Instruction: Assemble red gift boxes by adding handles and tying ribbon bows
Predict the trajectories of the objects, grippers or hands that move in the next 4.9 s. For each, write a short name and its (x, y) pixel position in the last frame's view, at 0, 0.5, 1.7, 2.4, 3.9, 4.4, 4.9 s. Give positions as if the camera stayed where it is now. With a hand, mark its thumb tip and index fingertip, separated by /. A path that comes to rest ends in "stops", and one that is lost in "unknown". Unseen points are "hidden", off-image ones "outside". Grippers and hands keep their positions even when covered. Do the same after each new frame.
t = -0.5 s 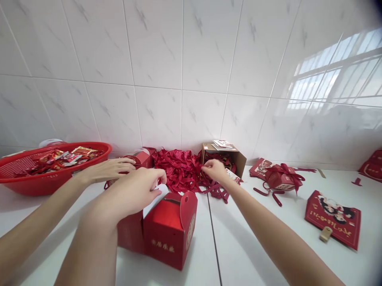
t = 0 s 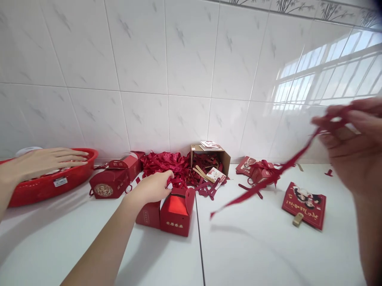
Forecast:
red gift box with gold lettering: (177, 211) (184, 209) (201, 239) (200, 245) (200, 246) (201, 246) (199, 254)
red satin ribbon: hidden (299, 198) (239, 277) outside outside outside (229, 281)
left hand: (169, 188)/(172, 184) (193, 213)/(187, 194) (205, 268)/(215, 255) (206, 280)/(215, 252) (205, 285)/(216, 257) (205, 281)/(215, 253) (194, 264)/(192, 236)

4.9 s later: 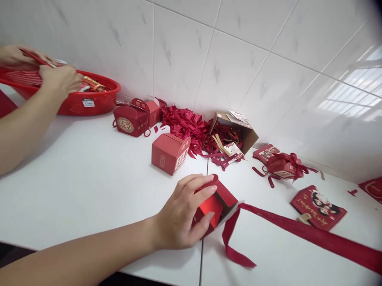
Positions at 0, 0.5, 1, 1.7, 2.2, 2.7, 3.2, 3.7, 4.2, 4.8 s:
red gift box with gold lettering: (216, 206) (212, 208) (216, 214) (221, 219) (222, 221) (221, 215) (224, 213) (225, 215) (220, 214) (220, 214)
red satin ribbon: (251, 240) (244, 228) (238, 219) (247, 234) (251, 241) (202, 186) (245, 201) (240, 202) (221, 195) (214, 192)
left hand: (207, 211)/(218, 189) (208, 200)/(204, 172) (209, 198)/(203, 188) (214, 203)/(203, 193) (207, 186)/(202, 197) (152, 182)/(149, 187) (223, 192)/(205, 193) (219, 189)/(201, 193) (198, 188)/(187, 190) (188, 194)/(187, 191)

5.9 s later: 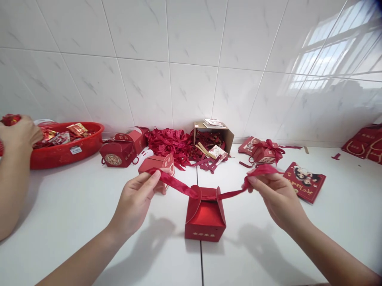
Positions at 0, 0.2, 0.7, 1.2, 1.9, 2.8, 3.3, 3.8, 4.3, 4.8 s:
red gift box with gold lettering: (205, 215) (205, 215) (204, 218) (205, 222) (212, 230) (206, 229) (205, 224) (207, 221) (211, 222) (213, 221)
red satin ribbon: (204, 195) (210, 194) (211, 194) (215, 196) (216, 202) (217, 168) (213, 173) (214, 183) (214, 205) (215, 208)
left hand: (161, 172)/(168, 172) (170, 156)/(177, 154) (199, 127)/(207, 129) (207, 132)/(213, 131) (202, 123)/(210, 123) (224, 158)/(216, 129) (208, 154)/(208, 151) (167, 165)/(175, 160) (158, 192)/(164, 193) (202, 210)/(199, 210)
right hand: (249, 177)/(249, 177) (246, 162)/(246, 158) (241, 136)/(241, 144) (252, 122)/(252, 125) (259, 128)/(256, 131) (223, 151)/(218, 161) (225, 170)/(209, 170) (271, 186)/(268, 187) (281, 207)/(274, 189) (230, 212)/(222, 210)

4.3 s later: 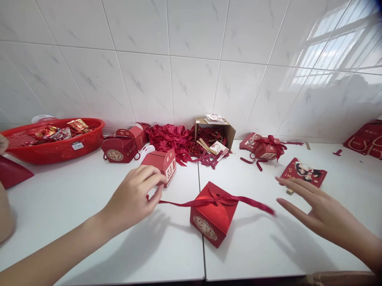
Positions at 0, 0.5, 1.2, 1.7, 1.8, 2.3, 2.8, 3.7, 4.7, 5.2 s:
red gift box with gold lettering: (213, 214) (215, 214) (216, 211) (215, 211) (216, 210) (216, 209) (221, 210) (217, 210) stops
red satin ribbon: (216, 199) (217, 201) (218, 199) (217, 197) (217, 197) (219, 199) (237, 191) (222, 193) (222, 183) (219, 188)
left hand: (161, 185)/(166, 187) (204, 204)/(201, 203) (201, 189)/(193, 186) (201, 193)/(198, 204) (198, 194)/(195, 205) (195, 195)/(188, 207) (223, 200)/(219, 188) (206, 186)/(195, 189) (227, 178)/(223, 168) (217, 193)/(212, 193)
right hand: (282, 201)/(275, 184) (232, 205)/(224, 204) (229, 203)/(241, 214) (229, 196)/(239, 209) (229, 195)/(239, 209) (237, 201)/(246, 213) (249, 190)/(245, 198) (223, 190)/(220, 196) (215, 189)/(222, 202) (217, 186)/(228, 186)

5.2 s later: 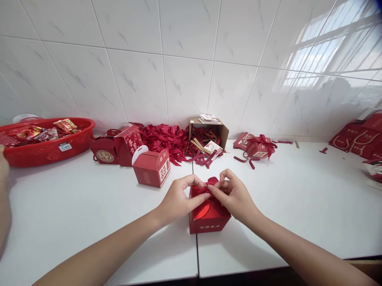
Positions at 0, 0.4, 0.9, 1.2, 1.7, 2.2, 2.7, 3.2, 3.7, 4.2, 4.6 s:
red gift box with gold lettering: (209, 210) (208, 211) (209, 211) (209, 209) (203, 214) (202, 227) stops
red satin ribbon: (211, 187) (209, 189) (208, 189) (206, 188) (212, 199) (206, 216) (205, 218) (204, 218) (203, 214) stops
left hand: (209, 192)/(204, 192) (207, 190)/(202, 193) (203, 188)/(204, 189) (203, 185)/(202, 177) (207, 196)/(203, 200) (202, 205)/(201, 205) (202, 207)/(203, 205) (199, 205)/(200, 201) (196, 198)/(195, 200) (193, 209)/(194, 206) (197, 212)/(197, 209)
right hand: (209, 186)/(219, 185) (210, 195)/(204, 190) (208, 189)/(207, 199) (207, 187)/(206, 199) (216, 183)/(210, 199) (218, 209)/(217, 201) (228, 281)/(221, 258) (219, 210)/(199, 210) (223, 213)/(197, 216) (221, 214)/(196, 220) (221, 214)/(195, 217)

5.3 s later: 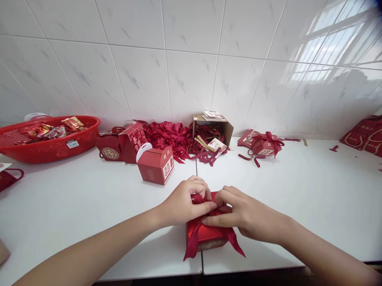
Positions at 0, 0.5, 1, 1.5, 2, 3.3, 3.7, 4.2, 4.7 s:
red gift box with gold lettering: (208, 224) (208, 223) (209, 224) (209, 224) (207, 225) (205, 222) (204, 222) (245, 182) (301, 143)
red satin ribbon: (208, 214) (212, 212) (212, 211) (210, 212) (205, 211) (207, 207) (203, 207) (252, 167) (302, 128)
left hand: (217, 206)/(197, 206) (215, 209)/(194, 205) (218, 219)/(208, 205) (207, 194)/(199, 203) (208, 197)/(195, 203) (209, 206)/(192, 206) (193, 182)/(195, 178) (186, 188)/(184, 188) (187, 195)/(185, 192)
right hand: (223, 214)/(203, 223) (240, 201)/(232, 210) (224, 202)/(231, 208) (217, 204)/(216, 197) (205, 211)/(206, 214) (222, 196)/(226, 196) (209, 202)/(208, 198) (257, 163)/(255, 167) (310, 122)/(317, 128)

